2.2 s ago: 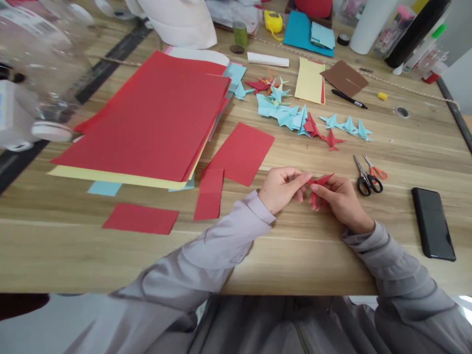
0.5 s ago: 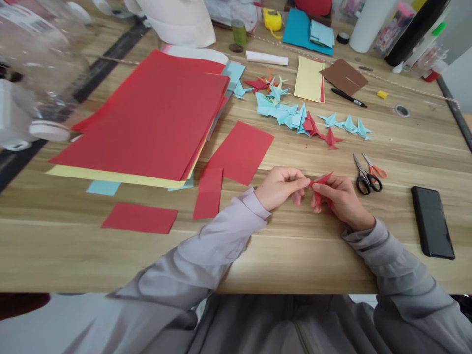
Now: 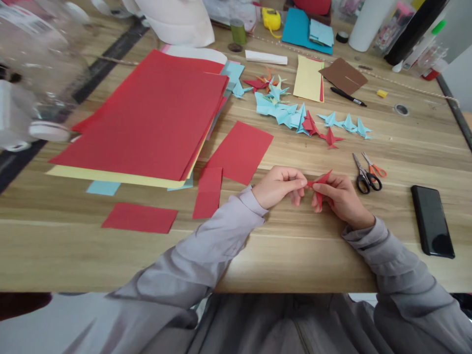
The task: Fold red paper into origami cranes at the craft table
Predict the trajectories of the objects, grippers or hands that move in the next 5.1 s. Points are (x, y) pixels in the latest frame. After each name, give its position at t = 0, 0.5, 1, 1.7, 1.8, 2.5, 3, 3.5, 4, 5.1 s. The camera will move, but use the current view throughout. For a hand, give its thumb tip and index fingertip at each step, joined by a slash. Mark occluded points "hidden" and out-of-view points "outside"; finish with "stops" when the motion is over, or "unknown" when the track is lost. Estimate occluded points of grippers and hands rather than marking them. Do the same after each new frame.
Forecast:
left hand: (313, 184)/(306, 188) (309, 185)/(306, 188) (317, 188)/(307, 190) (314, 184)/(307, 188) (316, 187)/(307, 191) (315, 185)/(308, 181) (311, 185)/(309, 184) (312, 188)/(308, 187) (299, 184)/(300, 183) (302, 190)/(303, 191)

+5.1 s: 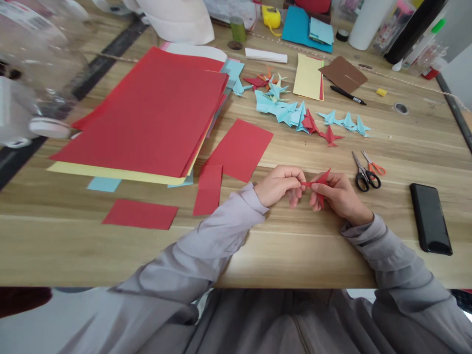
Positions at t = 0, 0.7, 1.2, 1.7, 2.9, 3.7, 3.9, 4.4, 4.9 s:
left hand: (301, 187)/(302, 189) (318, 179)/(307, 180) (314, 178)/(312, 175) (311, 177)/(311, 175) (317, 180)/(307, 180) (307, 176)/(308, 177) (306, 172)/(309, 176) (310, 173)/(302, 175) (312, 179)/(305, 181)

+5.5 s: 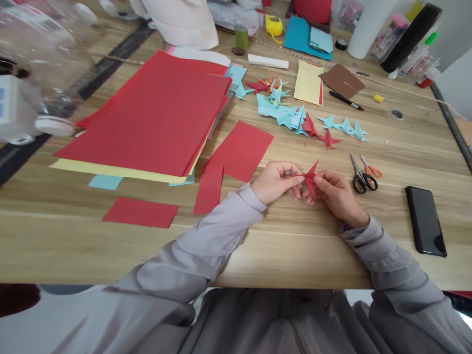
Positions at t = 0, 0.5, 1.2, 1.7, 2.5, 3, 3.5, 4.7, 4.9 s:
left hand: (311, 179)/(302, 180) (311, 188)/(310, 185) (316, 188)/(304, 189) (318, 196)/(305, 197) (308, 194)/(306, 196) (299, 179)/(298, 175) (316, 186)/(316, 182) (314, 190)/(308, 179) (317, 190)/(308, 183)
right hand: (314, 177)/(309, 186) (309, 183)/(311, 191) (319, 176)/(311, 195) (309, 185)/(311, 201) (308, 184)/(310, 199) (315, 178)/(315, 191) (313, 182)/(314, 181) (310, 188)/(310, 189) (311, 188)/(310, 185)

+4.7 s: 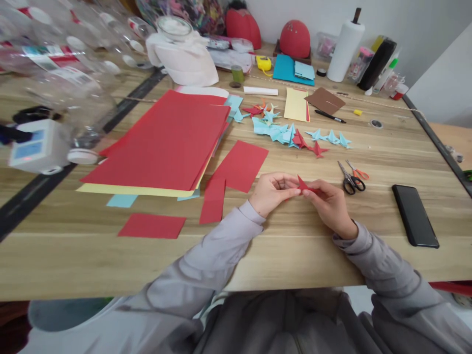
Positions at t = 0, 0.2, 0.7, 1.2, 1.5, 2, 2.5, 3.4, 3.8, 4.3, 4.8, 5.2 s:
red origami crane: (303, 187) (303, 186) (305, 186) (303, 194) (304, 193) (306, 195) (304, 196) (301, 193) stops

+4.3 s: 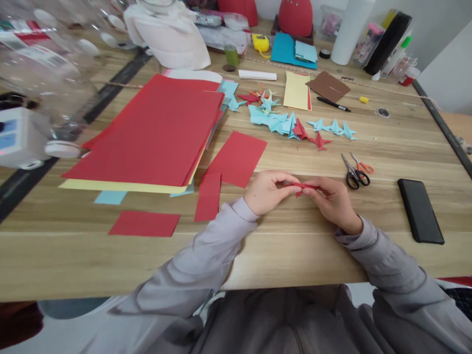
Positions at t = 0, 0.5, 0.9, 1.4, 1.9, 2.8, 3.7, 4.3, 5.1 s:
left hand: (303, 188)/(302, 187) (304, 190)/(302, 181) (304, 188)/(302, 184) (308, 189)/(302, 190) (306, 190)/(302, 193) (310, 196)/(301, 189) (305, 195)/(300, 190) (312, 195)/(306, 193) (307, 197)/(306, 200)

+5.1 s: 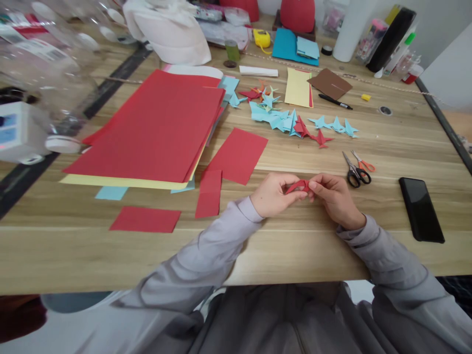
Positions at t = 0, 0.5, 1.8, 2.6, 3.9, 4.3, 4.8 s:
red origami crane: (302, 186) (302, 185) (306, 187) (303, 184) (300, 191) (299, 191) (295, 196)
left hand: (308, 195)/(307, 197) (307, 197)/(306, 196) (310, 189)/(306, 192) (308, 179)/(306, 182) (314, 187)/(306, 190) (307, 186)/(306, 189) (311, 185)/(306, 193)

